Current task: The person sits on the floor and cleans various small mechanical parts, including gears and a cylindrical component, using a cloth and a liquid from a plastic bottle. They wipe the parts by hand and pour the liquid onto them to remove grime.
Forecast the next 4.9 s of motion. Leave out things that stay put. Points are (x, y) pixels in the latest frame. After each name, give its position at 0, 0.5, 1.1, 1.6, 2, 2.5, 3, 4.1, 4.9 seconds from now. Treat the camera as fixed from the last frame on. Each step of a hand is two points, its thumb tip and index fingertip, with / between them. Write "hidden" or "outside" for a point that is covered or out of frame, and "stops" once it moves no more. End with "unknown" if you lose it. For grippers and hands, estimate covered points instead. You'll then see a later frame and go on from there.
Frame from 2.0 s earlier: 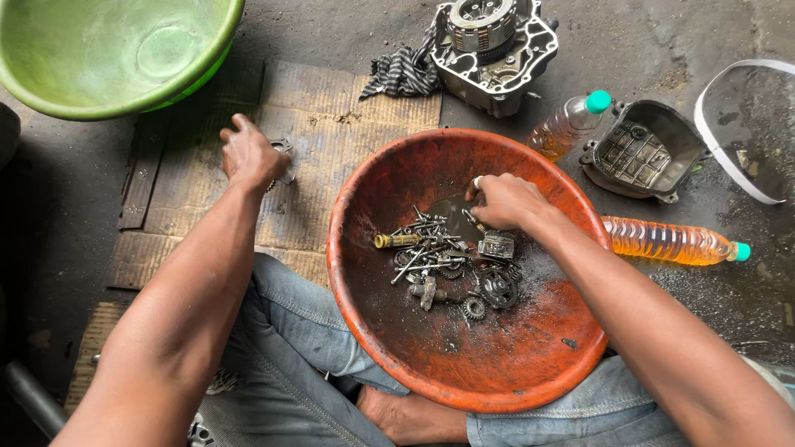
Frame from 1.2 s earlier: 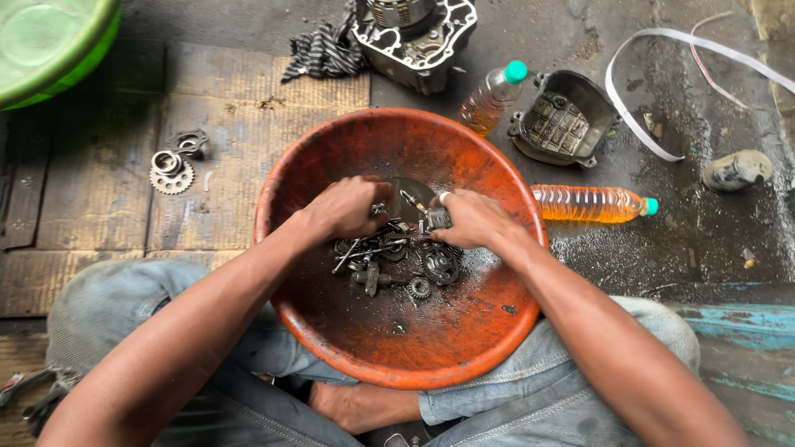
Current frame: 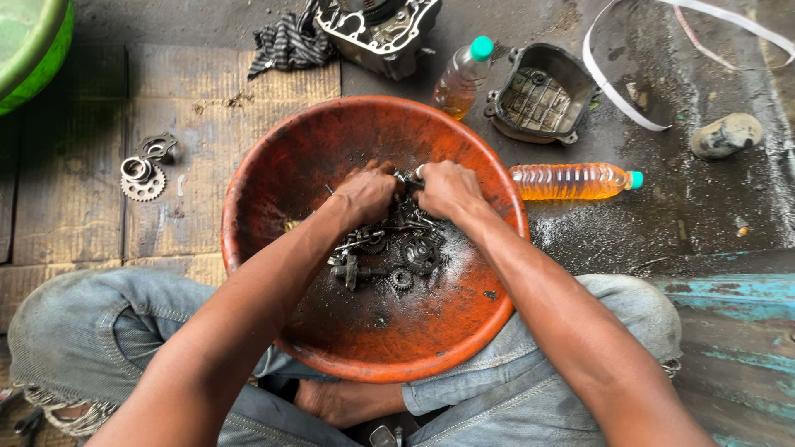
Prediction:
small spark plug: (402, 181) (366, 191) (358, 195) (359, 193) (356, 188) (361, 200) (336, 194) hidden (342, 191)
small dark scrubbing cloth: (416, 184) (406, 186) (376, 178) (373, 196) (372, 180) (373, 186) (389, 184) (338, 202) (343, 206)
left hand: (381, 203)/(399, 197) (362, 180)/(371, 186) (359, 190)/(371, 192) (356, 199)/(373, 195) (350, 194)/(371, 185) (366, 197)/(380, 187) (337, 160)/(343, 176) (330, 171)/(347, 159) (344, 177)/(358, 166)
right hand: (430, 194)/(429, 189) (407, 196)/(413, 185) (372, 192)/(380, 186) (377, 201)/(379, 192) (367, 202)/(372, 192) (375, 203)/(382, 182) (386, 204)/(401, 199) (341, 200)/(357, 207) (345, 190)/(365, 177)

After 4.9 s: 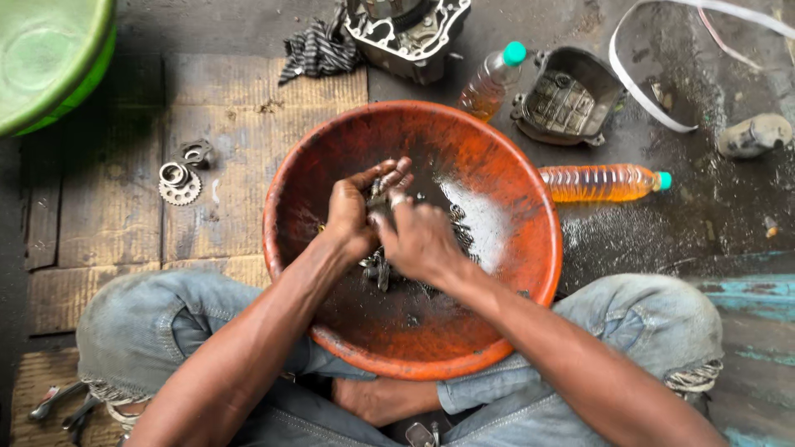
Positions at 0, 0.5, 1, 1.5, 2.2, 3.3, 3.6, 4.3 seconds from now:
small dark scrubbing cloth: (383, 206) (420, 140) (409, 179) (392, 189) (373, 202) (429, 221) stops
partly filled plastic bottle with teal cap: (492, 83) (492, 83) (492, 83) (492, 83) (492, 83) (492, 83) (498, 89) (548, 109)
left hand: (378, 177)/(391, 167) (380, 173)/(392, 169) (372, 170)/(389, 168) (378, 171)/(392, 167) (368, 158)/(375, 159) (370, 167)/(380, 166) (376, 159)/(384, 175) (403, 189)/(414, 187)
right hand: (383, 191)/(401, 178) (418, 150)/(436, 136) (412, 188)/(426, 183) (391, 190)/(404, 174) (396, 209)/(385, 191) (536, 100)/(514, 105) (515, 63)/(482, 82) (474, 152)/(499, 103)

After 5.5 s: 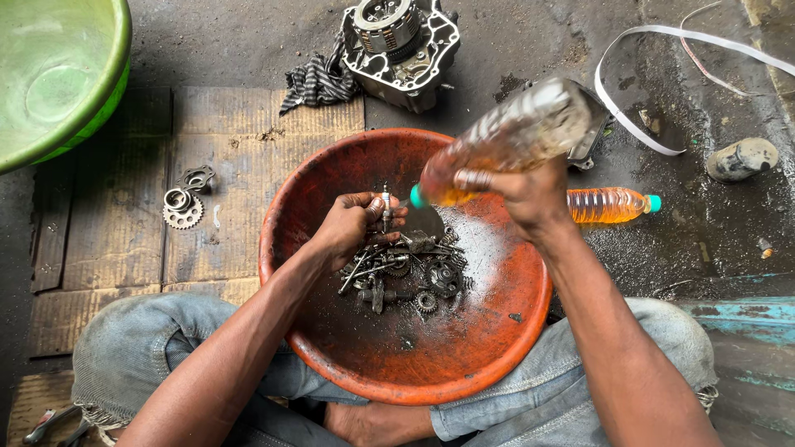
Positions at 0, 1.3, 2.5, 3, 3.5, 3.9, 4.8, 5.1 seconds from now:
small spark plug: (386, 209) (381, 206) (375, 207) (357, 202) (360, 201) (377, 213) (367, 210) (373, 205)
left hand: (379, 201)/(396, 201) (374, 193)/(388, 201) (373, 193)/(380, 199) (372, 227)/(366, 206) (385, 213)/(366, 209) (378, 199)/(391, 205) (379, 216)/(383, 215) (387, 207)/(392, 208)
right hand: (470, 172)/(484, 128) (464, 181)/(479, 138) (459, 181)/(475, 141) (457, 183)/(476, 140) (461, 180)/(486, 130) (469, 170)/(492, 124) (455, 182)/(478, 132) (456, 179)/(478, 133)

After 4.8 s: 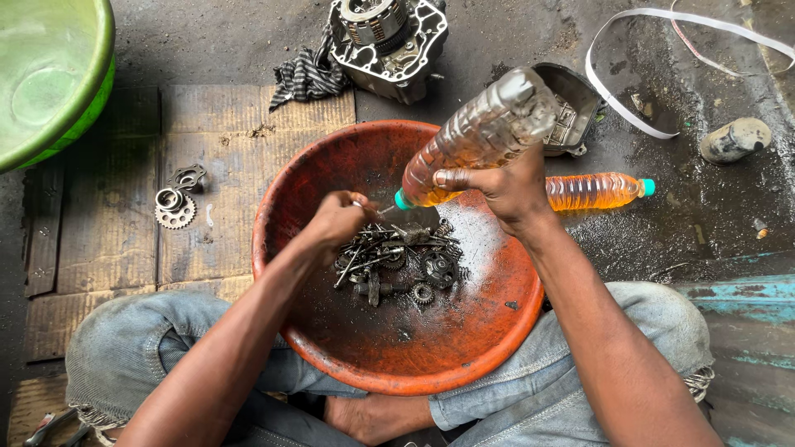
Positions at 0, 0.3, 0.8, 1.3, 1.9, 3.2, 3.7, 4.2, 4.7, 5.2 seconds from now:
small spark plug: (360, 206) (366, 201) (376, 190) (372, 181) hidden hidden hidden (220, 202) stops
small dark scrubbing cloth: (416, 235) (416, 235) (416, 235) (416, 235) (416, 235) (416, 235) (416, 235) (414, 235) (412, 187) (414, 207)
partly filled plastic bottle with teal cap: (478, 139) (482, 134) (495, 120) (469, 111) (457, 109) stops
brass-coloured cylindrical component: hidden hidden (332, 249) (332, 249) (332, 249) (332, 249) (332, 249) (338, 225) (344, 197) (370, 206)
left hand: (372, 212)/(376, 211) (379, 202)/(385, 204) (382, 185)/(387, 177) (361, 190)/(375, 174) (381, 200)/(389, 186) (190, 198)/(203, 180) (246, 173)/(232, 177) (332, 249)/(333, 241) (348, 197)/(354, 183) (365, 182)/(383, 187)
right hand: (444, 174)/(466, 124) (445, 172)/(466, 124) (483, 124)/(485, 119) (492, 101)/(459, 114) (417, 191)/(419, 175) (292, 182)/(297, 168) (389, 216)/(391, 204) (411, 250)/(405, 225) (416, 201)/(414, 188) (408, 220)/(418, 207)

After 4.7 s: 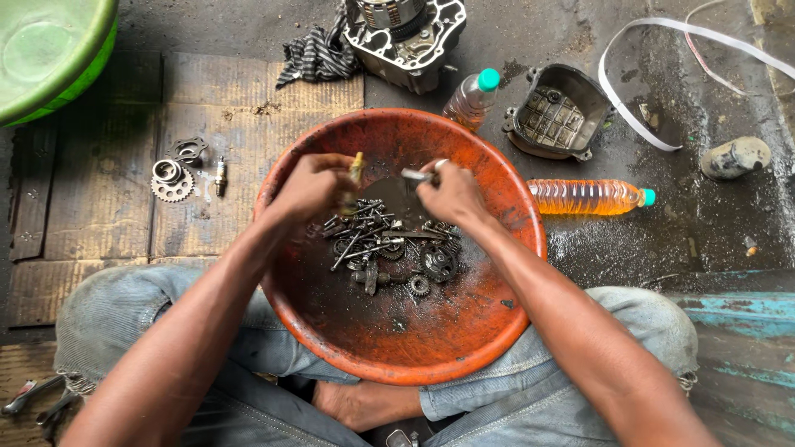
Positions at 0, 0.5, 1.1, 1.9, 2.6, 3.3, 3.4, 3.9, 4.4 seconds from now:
small dark scrubbing cloth: (419, 176) (418, 196) (394, 205) (431, 221) (381, 206) (383, 203) (392, 193) (386, 199) (386, 215)
brass-coloured cylindrical component: (353, 180) (378, 192) (371, 194) (362, 192) (363, 196) (369, 211) (373, 208) (371, 210) hidden
left hand: (356, 181)/(363, 167) (375, 166)/(392, 173) (377, 173)/(379, 166) (370, 169)/(377, 164) (365, 170)/(373, 159) (374, 184)/(385, 175) (380, 181)/(389, 171) (381, 180)/(393, 173) (386, 176)/(398, 168)
right hand: (423, 190)/(422, 177) (413, 209)/(423, 197) (391, 219)/(378, 198) (423, 224)/(416, 199) (395, 215)/(378, 203) (413, 202)/(382, 197) (418, 204)/(383, 198) (393, 217)/(377, 203) (399, 212)/(374, 207)

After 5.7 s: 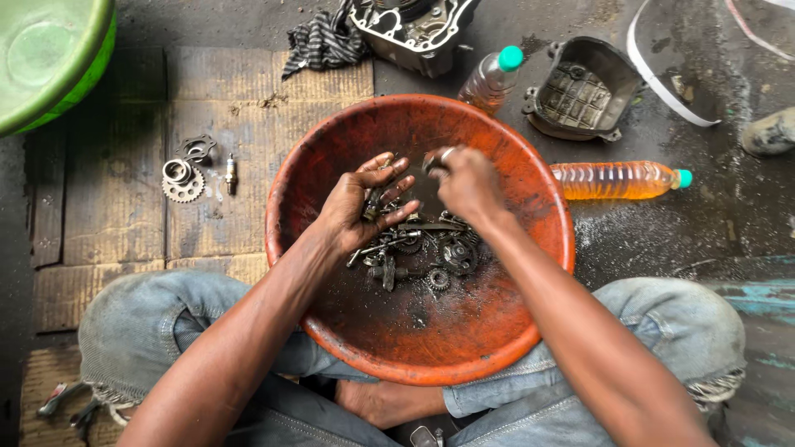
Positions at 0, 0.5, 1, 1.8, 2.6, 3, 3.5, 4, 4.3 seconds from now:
small dark scrubbing cloth: (434, 163) (412, 188) (396, 189) (394, 195) (431, 184) (400, 171) (402, 168) (397, 173) (366, 200)
brass-coloured cylindrical component: (376, 189) (366, 185) (380, 192) (377, 205) (366, 183) (378, 200) (379, 195) (376, 192) (368, 168)
left hand: (386, 167)/(391, 154) (367, 162)/(379, 153) (378, 171)/(396, 162) (384, 165)/(397, 156) (365, 158)/(383, 148) (372, 175)/(389, 158) (372, 171)/(393, 155) (375, 171)/(394, 155) (361, 159)/(379, 137)
right hand: (446, 177)/(432, 169) (440, 198)/(405, 189) (415, 201)/(382, 197) (401, 196)/(386, 200) (433, 193)/(441, 190) (383, 179)/(391, 173) (387, 186)/(392, 185) (381, 190)/(388, 188) (359, 210)/(362, 186)

